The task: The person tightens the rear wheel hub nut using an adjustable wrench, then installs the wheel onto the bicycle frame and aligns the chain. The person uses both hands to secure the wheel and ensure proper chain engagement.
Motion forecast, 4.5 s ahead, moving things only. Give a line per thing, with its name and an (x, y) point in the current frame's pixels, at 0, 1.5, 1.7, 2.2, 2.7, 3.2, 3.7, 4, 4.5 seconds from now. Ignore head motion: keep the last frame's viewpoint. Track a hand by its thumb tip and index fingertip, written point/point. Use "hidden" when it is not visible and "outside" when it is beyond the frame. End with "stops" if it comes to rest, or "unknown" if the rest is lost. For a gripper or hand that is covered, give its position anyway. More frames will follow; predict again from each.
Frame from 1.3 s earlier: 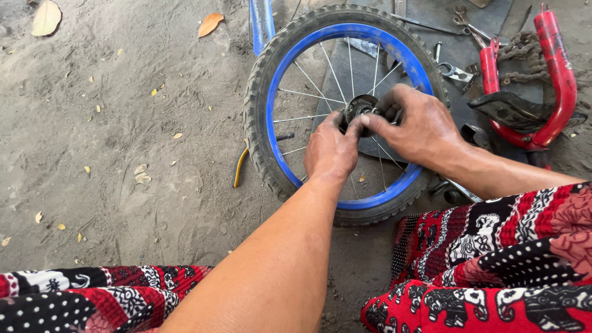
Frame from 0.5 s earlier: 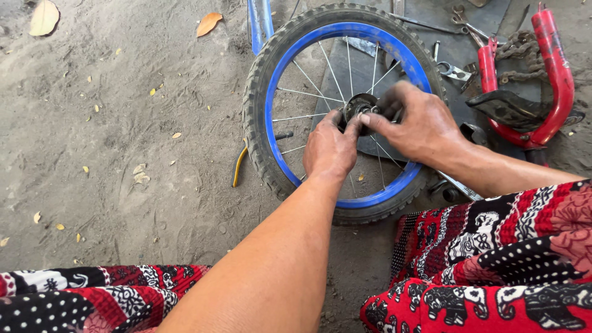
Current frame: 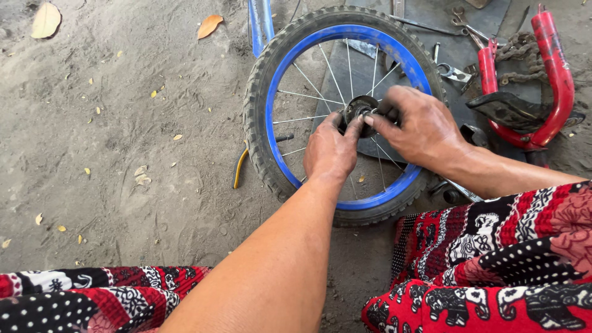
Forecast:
bicycle wheel with blue rim: (347, 116) (347, 115) (348, 115) (348, 116) (347, 114) (343, 125) (332, 122) (336, 124) (339, 126)
small metal axle nut: (374, 114) (375, 114) (375, 113) (377, 176) stops
right hand: (371, 121)/(387, 110) (376, 127)/(375, 102) (374, 121)/(378, 106) (390, 119)/(390, 101) (396, 148)/(394, 139) (388, 122)/(395, 105) (377, 121)/(381, 95) (378, 116)/(377, 95) (374, 118)/(374, 103)

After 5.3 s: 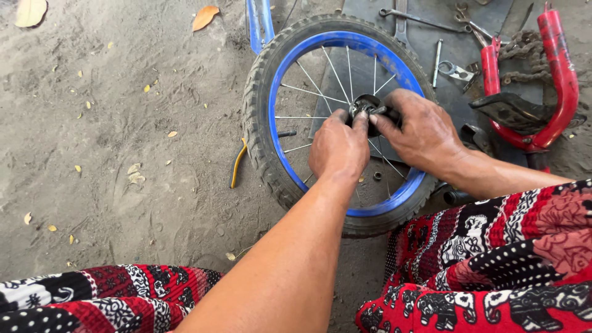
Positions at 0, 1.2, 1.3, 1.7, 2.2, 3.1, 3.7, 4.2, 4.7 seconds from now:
bicycle wheel with blue rim: (342, 123) (413, 69) (413, 63) (422, 54) (417, 68) (349, 77) (289, 74) (247, 74) (250, 48)
left hand: (364, 115)/(345, 115) (350, 12)/(364, 23) outside (329, 39)/(310, 37) (325, 42)/(326, 43) (339, 45)/(323, 56) (271, 42)/(261, 51) (250, 28)/(239, 39) (274, 15)/(259, 19)
right hand: (376, 117)/(387, 109) (423, 47)/(411, 46) (415, 49)/(401, 55) (423, 45)/(411, 55) (497, 9)/outside (458, 33)/(458, 7) (408, 31)/(404, 8) (316, 38)/(313, 23) (257, 6)/(260, 9)

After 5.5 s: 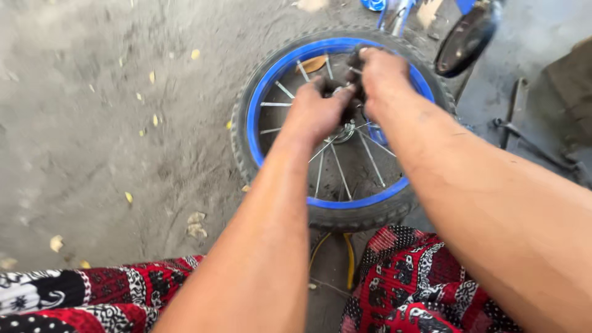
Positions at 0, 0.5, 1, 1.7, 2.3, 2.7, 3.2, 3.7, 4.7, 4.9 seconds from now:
bicycle wheel with blue rim: (340, 128) (305, 125) stops
left hand: (351, 88)/(343, 88) (307, 59)/(290, 68) outside outside outside outside outside outside (344, 13)/outside (344, 23)/outside
right hand: (362, 51)/(355, 55) (331, 27)/(325, 31) outside/(349, 3) outside outside outside outside outside (367, 16)/(351, 22) (372, 19)/(354, 25)

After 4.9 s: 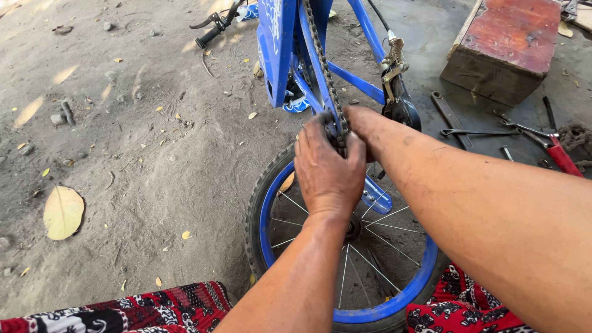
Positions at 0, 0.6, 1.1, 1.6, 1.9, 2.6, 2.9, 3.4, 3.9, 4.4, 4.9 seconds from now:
bicycle wheel with blue rim: (352, 231) (352, 231) (352, 231) (352, 231) (352, 231) (352, 231) (352, 231) (352, 231) (326, 206) (331, 195) (330, 203)
bicycle drive chain: (327, 83) (324, 80) (319, 76) (319, 74) (318, 75) (312, 77) (321, 69) stops
left hand: (352, 135)/(325, 119) (350, 143)/(327, 137) (318, 126)/(313, 141) (300, 127)/(319, 131) (300, 123)/(320, 128) (299, 139)/(301, 144) (313, 145)/(305, 150) (309, 161)/(301, 165) (311, 177)/(298, 194) (346, 206)/(323, 214) (424, 195)/(408, 197)
right hand: (339, 110)/(329, 123) (329, 114)/(321, 122) (331, 109)/(315, 120) (327, 119)/(315, 127) (329, 114)/(317, 126) (332, 129)/(319, 132) (332, 143)/(328, 148) (348, 160)/(346, 166) (371, 186)/(372, 195) (388, 185)/(387, 194) (450, 166)/(448, 190)

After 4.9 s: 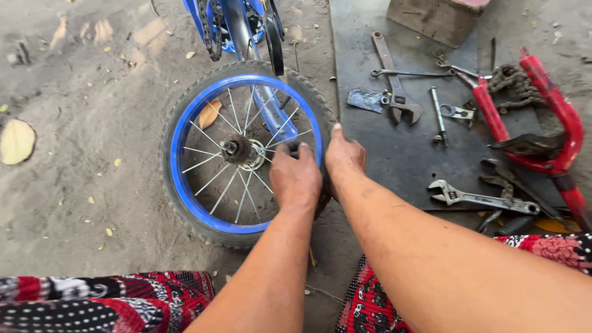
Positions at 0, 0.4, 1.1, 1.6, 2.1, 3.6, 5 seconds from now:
bicycle wheel with blue rim: (248, 154) (242, 179) (249, 127) (267, 151) (250, 126) (240, 92) (251, 78)
left hand: (304, 144)/(298, 147) (308, 150)/(283, 163) (269, 102)/(223, 112) (253, 1)/(249, 57) outside (300, 83)/(274, 110) (272, 29)/(284, 43)
right hand: (339, 122)/(348, 145) (335, 153)/(309, 160) (237, 117)/(224, 131) (307, 102)/(289, 114) (298, 103)/(279, 112) (298, 66)/(288, 79) (316, 49)/(305, 53)

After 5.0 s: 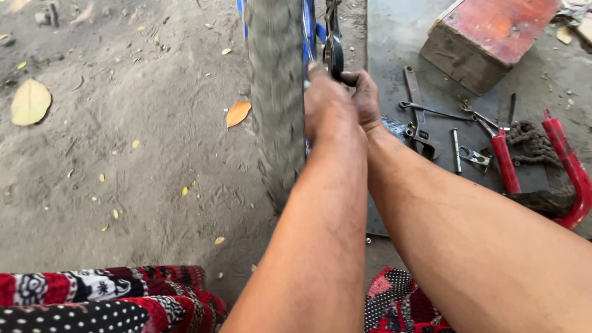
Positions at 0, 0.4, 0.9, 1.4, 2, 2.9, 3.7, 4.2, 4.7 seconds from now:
bicycle wheel with blue rim: (282, 93) (279, 79) (292, 88) (277, 93) (283, 94) (280, 86) (263, 72) (267, 62) (261, 75)
black round band brake housing: (334, 57) (324, 38) (341, 39) (337, 48) (343, 41) (345, 57) (331, 64) (345, 59) (353, 51)
left hand: (319, 53)/(326, 66) (322, 49)/(331, 63) (330, 44)/(341, 55) (322, 49)/(337, 56) (321, 48)/(341, 55) (306, 66)/(332, 68) (274, 80)/(269, 96) (285, 72)/(292, 84) (289, 56)/(289, 82)
right hand: (350, 74)/(339, 76) (341, 50)/(321, 65) (344, 42)/(320, 55) (344, 43)/(321, 53) (351, 28)/(322, 44) (340, 36)/(312, 64) (316, 58)/(311, 84) (322, 57)/(317, 83) (333, 65)/(326, 87)

